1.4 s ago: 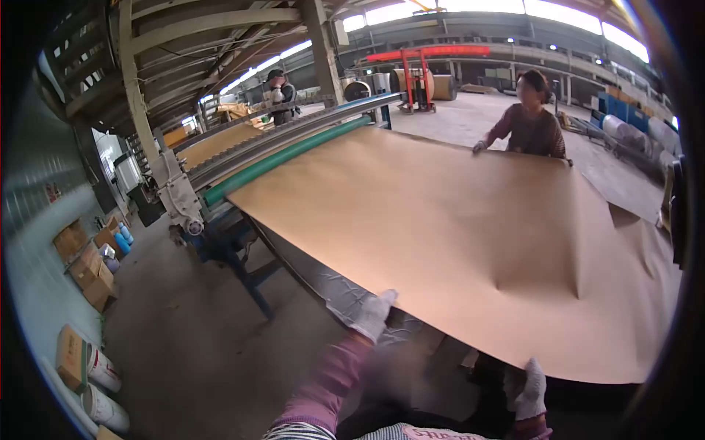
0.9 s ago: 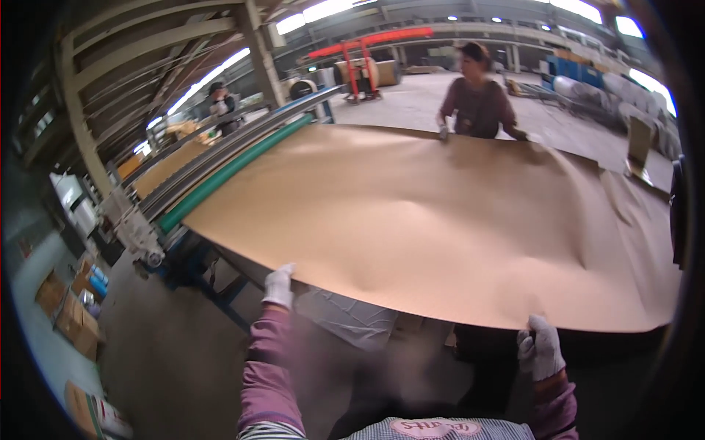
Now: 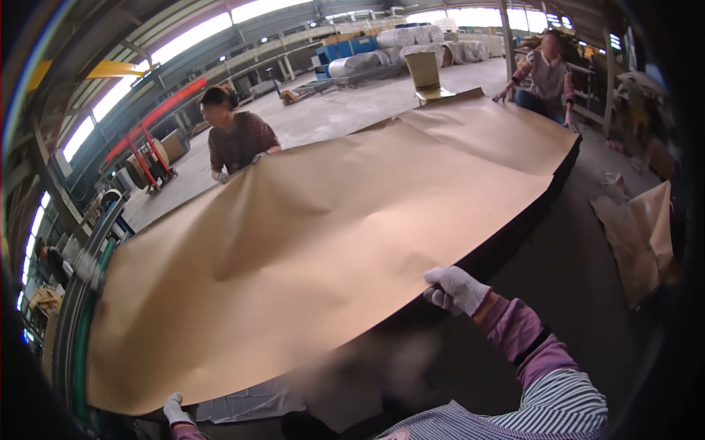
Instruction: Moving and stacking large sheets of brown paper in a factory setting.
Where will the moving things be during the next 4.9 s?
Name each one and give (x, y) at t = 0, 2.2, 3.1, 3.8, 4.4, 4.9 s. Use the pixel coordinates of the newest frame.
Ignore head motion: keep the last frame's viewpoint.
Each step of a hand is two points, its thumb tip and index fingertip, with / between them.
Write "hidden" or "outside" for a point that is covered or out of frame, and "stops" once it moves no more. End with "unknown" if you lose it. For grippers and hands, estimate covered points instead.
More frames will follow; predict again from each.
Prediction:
large brown paper sheet: (319, 242) (429, 187) stops
large brown paper sheet: hidden (145, 358) (147, 320) (204, 311) (230, 292) (178, 331)
left hand: (177, 390)/(178, 387) (201, 425)/(201, 428) (215, 391)/(224, 393) (213, 392)/(228, 386) (185, 397)/(202, 399) (221, 399)/(223, 391)
right hand: (425, 275)/(433, 288) (341, 333)/(345, 333) (336, 409)/(333, 395) (328, 360)/(322, 363) (416, 308)/(411, 314) (469, 273)/(456, 267)

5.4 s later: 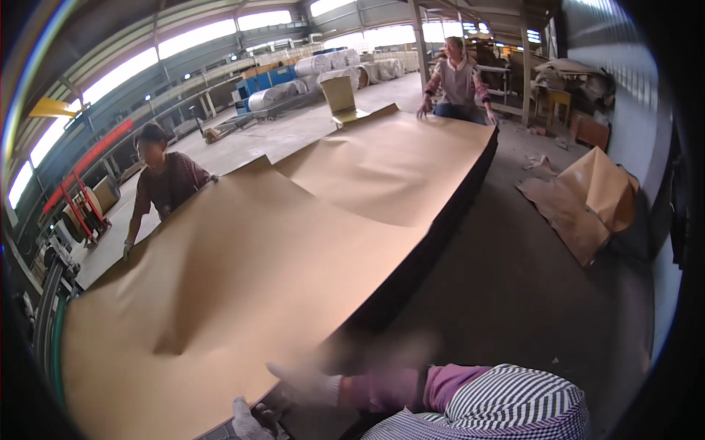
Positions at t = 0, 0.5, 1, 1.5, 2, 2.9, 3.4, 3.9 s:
large brown paper sheet: (226, 291) (241, 294) (284, 273) (274, 280) (265, 268) (313, 248) (272, 273) (361, 214)
large brown paper sheet: hidden hidden hidden hidden hidden (97, 390) (97, 390) (123, 426)
left hand: (234, 398)/(252, 399) (210, 422)/(219, 417) (168, 439)/(173, 436) outside (198, 426)/(199, 421) (283, 382)/(288, 384) (291, 387)/(299, 393) outside
right hand: (272, 365)/(274, 378) (304, 371)/(303, 384) (293, 359)/(295, 374) (317, 342)/(320, 361) (444, 218)/(441, 223) (425, 245)/(428, 247) (301, 351)/(284, 332) (293, 366)/(278, 353)

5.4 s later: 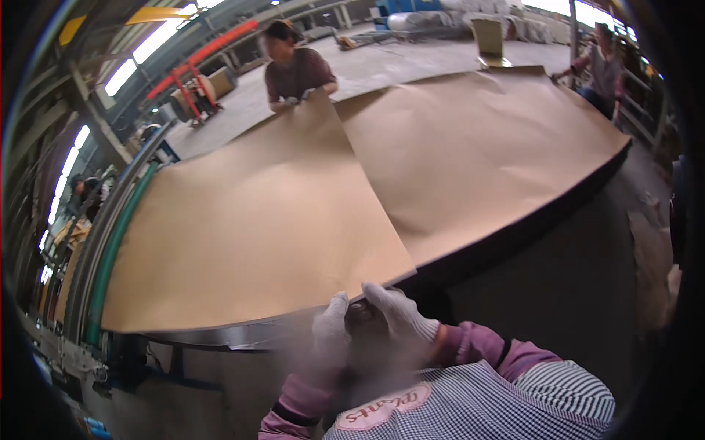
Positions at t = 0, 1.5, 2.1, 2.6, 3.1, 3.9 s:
large brown paper sheet: (253, 225) (258, 223) (271, 214) (305, 200) (307, 196) (436, 176)
left hand: (336, 294)/(351, 295) (250, 307)/(262, 308) (201, 309)/(208, 308) (216, 299)/(223, 302) (197, 306)/(199, 308) (327, 296)/(334, 292)
right hand: (366, 291)/(359, 291) (425, 258)/(426, 267) (403, 258)/(404, 265) (418, 243)/(420, 254) (435, 231)/(441, 239) (527, 199)/(523, 202)

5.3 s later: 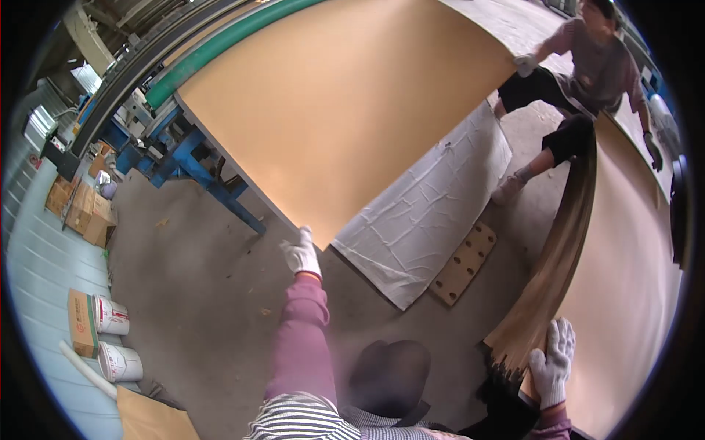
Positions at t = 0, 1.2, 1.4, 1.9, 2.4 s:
large brown paper sheet: (336, 104) (550, 137) (612, 207) (608, 216) (644, 279)
left hand: (308, 228)/(295, 239) (509, 386)/(513, 378) (541, 400)/(533, 407) (354, 262)/(407, 267) (380, 234)/(396, 245)
right hand: (539, 356)/(556, 326) (528, 436)/(523, 392) (576, 417)/(548, 401) unknown

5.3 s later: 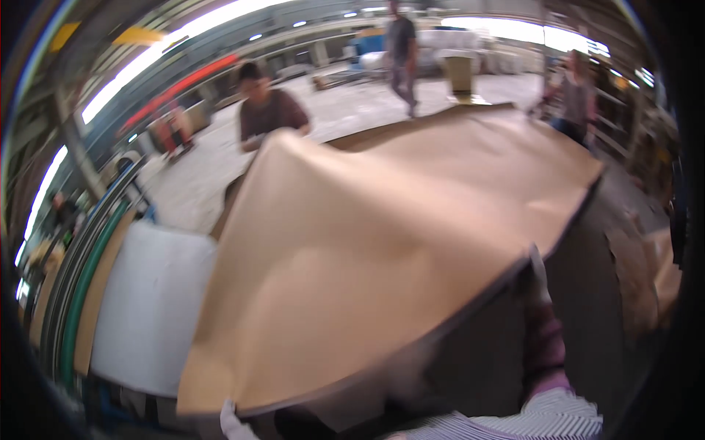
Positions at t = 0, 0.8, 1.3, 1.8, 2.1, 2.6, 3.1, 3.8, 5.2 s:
large brown paper sheet: (352, 258) (395, 251) (384, 254) (349, 282) (349, 247) (427, 216) stops
large brown paper sheet: (99, 291) (99, 291) (99, 291) (150, 333) (158, 314) (179, 279) (166, 307) (160, 307) (252, 252)
left hand: (230, 392)/(237, 388) (269, 374)/(267, 364) (318, 386)/(313, 372) (214, 420)/(210, 434) (196, 374)/(201, 374) (169, 327)/(181, 317) (238, 364)/(255, 361) (247, 358)/(248, 348) (221, 352)/(227, 345)
right hand: (530, 252)/(517, 248) (550, 237)/(542, 240) (557, 224)/(550, 222) (356, 307)/(355, 308) (335, 368)/(337, 365) (290, 399)/(280, 366) (325, 346)/(328, 351) (409, 327)/(399, 324) (308, 341)/(300, 346)

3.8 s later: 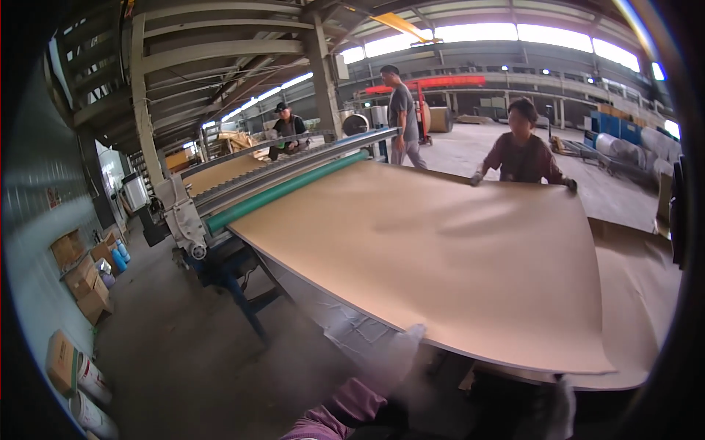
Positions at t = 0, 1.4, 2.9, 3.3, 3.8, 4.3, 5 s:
large brown paper sheet: (441, 253) (503, 264) (552, 298) (591, 312) (583, 310) (581, 306) (578, 290)
large brown paper sheet: hidden hidden hidden (354, 205) (354, 205) (354, 205) (340, 258)
left hand: (418, 337)/(422, 329) (399, 317)/(405, 316) (370, 315)/(376, 317) (488, 360)/(488, 365) (478, 348)/(464, 343) (488, 361)/(475, 357) (324, 332)/(323, 334)
right hand: (559, 384)/(547, 381) (486, 354)/(472, 354) unknown

